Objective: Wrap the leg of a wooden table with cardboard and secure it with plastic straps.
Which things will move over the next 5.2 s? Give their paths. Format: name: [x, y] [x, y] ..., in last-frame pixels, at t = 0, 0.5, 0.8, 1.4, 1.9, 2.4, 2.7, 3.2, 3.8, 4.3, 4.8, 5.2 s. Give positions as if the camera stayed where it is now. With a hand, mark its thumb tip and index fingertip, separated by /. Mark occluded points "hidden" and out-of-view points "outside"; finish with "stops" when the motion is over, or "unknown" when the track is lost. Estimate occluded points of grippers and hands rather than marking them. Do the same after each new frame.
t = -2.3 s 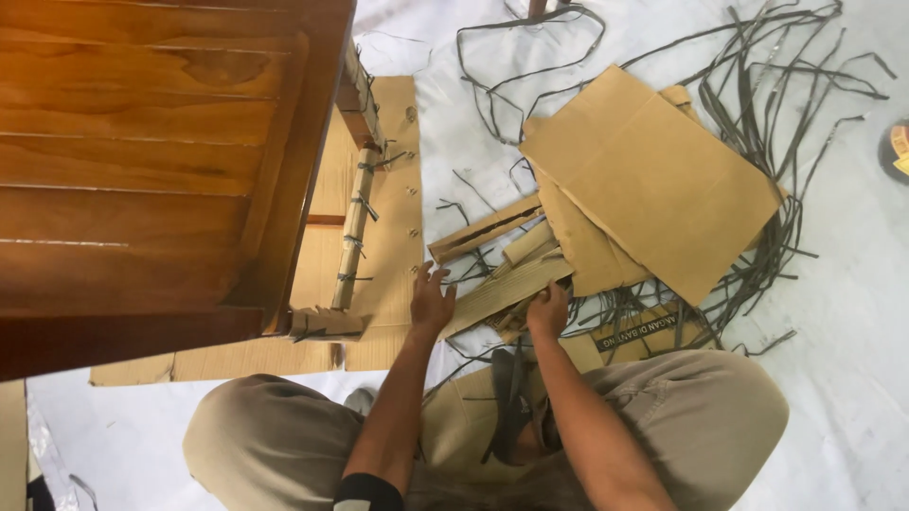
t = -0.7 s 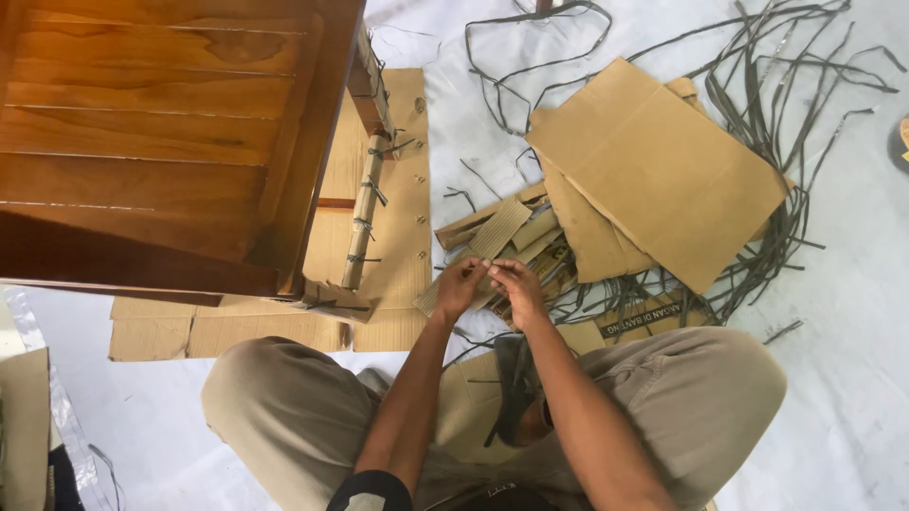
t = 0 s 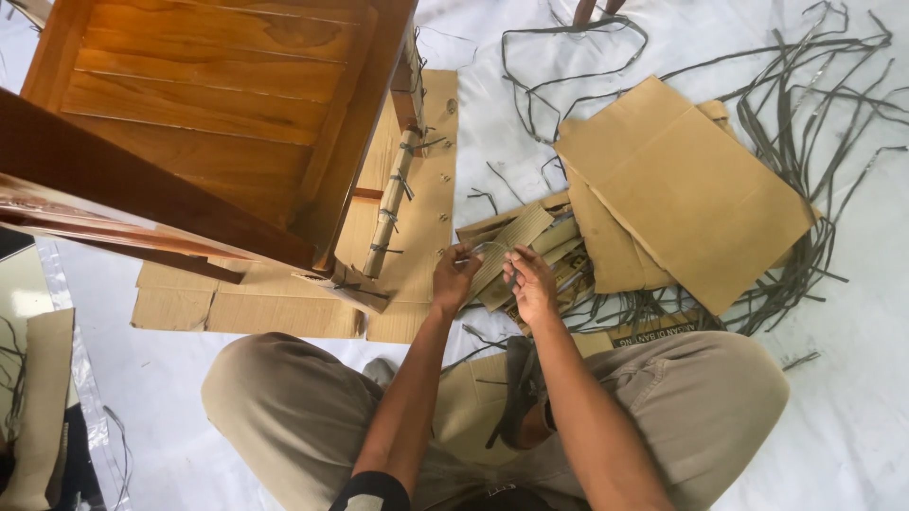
short black plastic strap: [490, 246] [476, 250] [466, 253] [470, 260] [476, 270] [356, 255] [345, 264] [327, 272] [329, 295] [340, 297] [344, 301] [341, 308]
left hand: [485, 256]/[478, 250] [471, 241]/[469, 251] [442, 227]/[438, 236] [450, 267]/[448, 270] [426, 307]/[420, 306] [316, 306]/[315, 303] [292, 276]/[314, 272] [295, 271]/[293, 268] [304, 311]/[305, 311] [321, 317]/[323, 318] [331, 330]/[334, 331] [340, 327]/[341, 331]
right hand: [511, 253]/[517, 245] [493, 262]/[496, 259] [496, 267]/[498, 272] [515, 248]/[513, 237] [471, 235]/[471, 241] [366, 260]/[368, 261] [352, 253]/[352, 258] [351, 258]/[352, 265] [354, 278]/[349, 278] [353, 302]/[352, 294] [364, 307]/[366, 303] [357, 317]/[356, 318]

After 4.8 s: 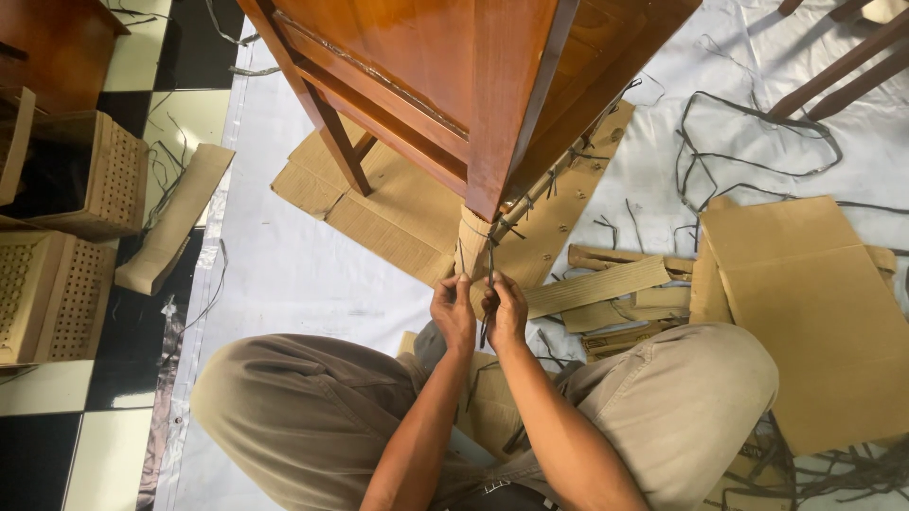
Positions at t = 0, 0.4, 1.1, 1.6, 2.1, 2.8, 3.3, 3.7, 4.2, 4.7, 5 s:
left hand: [465, 277]/[466, 280] [474, 279]/[473, 283] [481, 286]/[482, 288] [477, 285]/[480, 282] [462, 276]/[467, 268] [467, 258]/[473, 262] [472, 264]/[476, 257] [475, 275]/[471, 274] [465, 268]/[461, 275] [456, 256]/[451, 266] [453, 255]/[449, 263]
right hand: [495, 274]/[496, 272] [482, 280]/[479, 281] [487, 274]/[489, 280] [479, 266]/[478, 261] [481, 276]/[473, 270] [477, 267]/[480, 267] [481, 264]/[479, 262] [485, 273]/[478, 270] [494, 261]/[494, 258] [506, 253]/[508, 250] [504, 257]/[509, 256]

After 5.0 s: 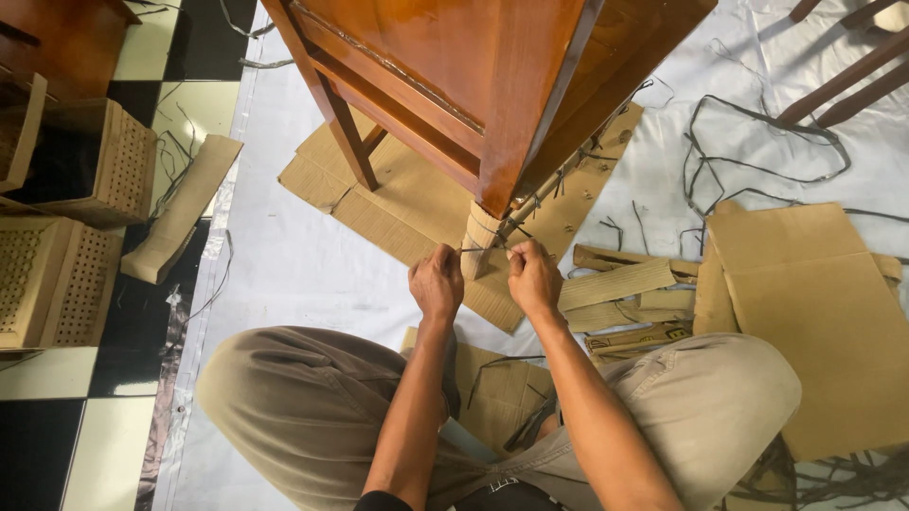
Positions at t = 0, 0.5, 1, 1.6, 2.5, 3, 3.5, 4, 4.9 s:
left hand: [459, 253]/[455, 261] [474, 273]/[471, 276] [484, 267]/[478, 273] [481, 252]/[476, 258] [483, 251]/[485, 260] [483, 256]/[486, 261] [467, 255]/[487, 261] [484, 255]/[482, 255] [483, 237]/[483, 237]
right hand: [510, 256]/[515, 255] [493, 269]/[491, 257] [483, 263]/[479, 254] [484, 264]/[482, 260] [492, 251]/[495, 252] [489, 259]/[485, 252] [484, 263]/[482, 254] [485, 263]/[481, 255] [494, 266]/[495, 268]

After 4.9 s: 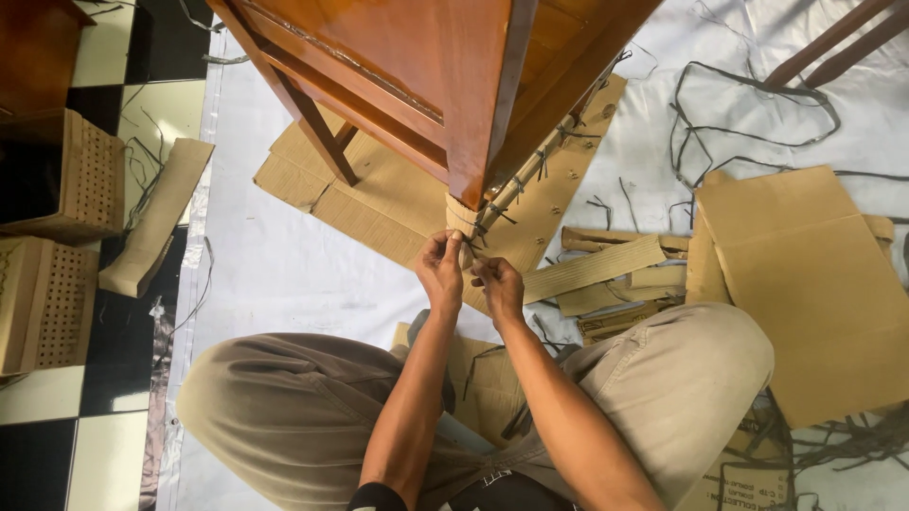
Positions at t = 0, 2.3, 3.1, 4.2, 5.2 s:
long corrugated cardboard strip: [594, 268] [594, 268] [594, 268] [593, 252] [732, 382]
short black plastic strap: [470, 246] [460, 226] stops
right hand: [474, 263]/[476, 265] [517, 338]/[515, 340] [511, 354]/[509, 352] [527, 356]/[526, 352] [639, 373]/[627, 388]

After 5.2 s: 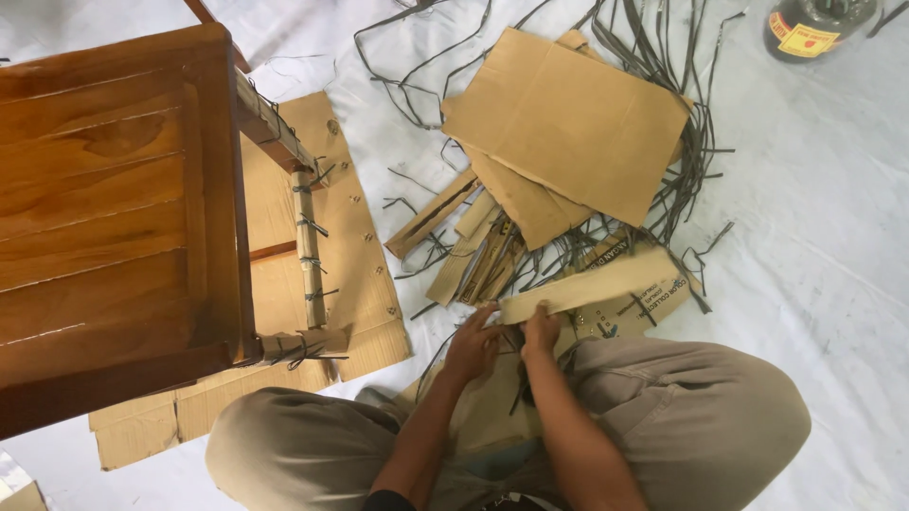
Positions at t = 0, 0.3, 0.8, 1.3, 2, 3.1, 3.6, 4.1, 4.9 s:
long corrugated cardboard strip: [587, 287] [615, 299] stops
long corrugated cardboard strip: [454, 270] [454, 270] [454, 270] [483, 257] [495, 285] [606, 276] stops
short black plastic strap: hidden hidden hidden hidden hidden hidden [484, 317] [487, 301] [441, 293]
left hand: [496, 338]/[505, 330] [463, 316]/[461, 299] [457, 306]/[452, 289] [462, 302]/[460, 291] [482, 323]/[488, 323] [447, 287]/[444, 276] [449, 276]/[447, 265] [468, 293]/[471, 281] [426, 272]/[427, 273]
right hand: [544, 297]/[548, 308] [548, 304]/[542, 310] [523, 309]/[526, 307] [504, 301]/[498, 305] [505, 313]/[513, 303] [540, 308]/[545, 309] [523, 308]/[531, 305] [511, 276]/[513, 271] [454, 310]/[454, 304]

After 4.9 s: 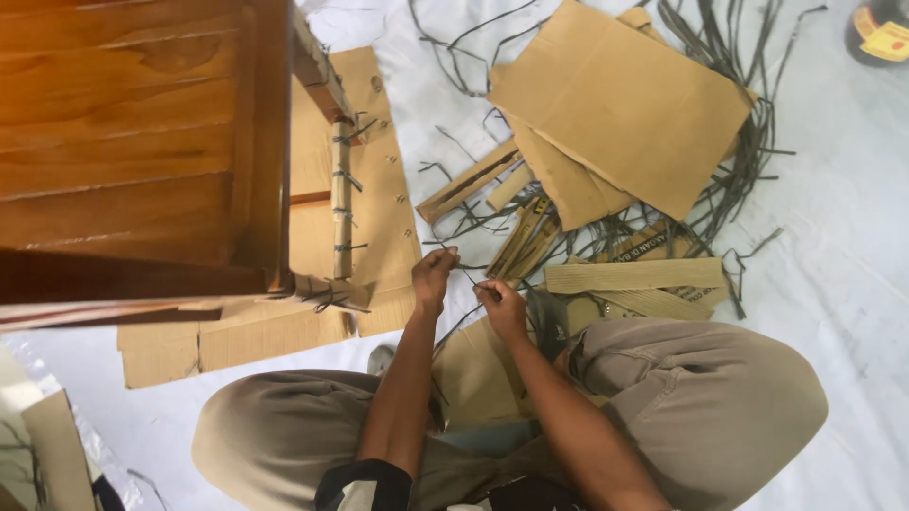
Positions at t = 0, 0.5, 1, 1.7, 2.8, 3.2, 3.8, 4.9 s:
short black plastic strap: [466, 274] [412, 282] [376, 317] [299, 257] [329, 311] [333, 331] [315, 323] [316, 313]
left hand: [454, 250]/[454, 252] [414, 286]/[412, 285] [353, 313]/[358, 315] [265, 279]/[257, 255] [322, 317]/[322, 321] [326, 318]/[325, 321] [327, 324]/[327, 326] [300, 311]/[318, 309]
right hand: [477, 292]/[477, 286] [415, 304]/[421, 287] [385, 321]/[386, 317] [304, 257]/[305, 249] [343, 320]/[343, 316] [334, 338]/[335, 339] [313, 324]/[305, 316] [314, 317]/[318, 314]

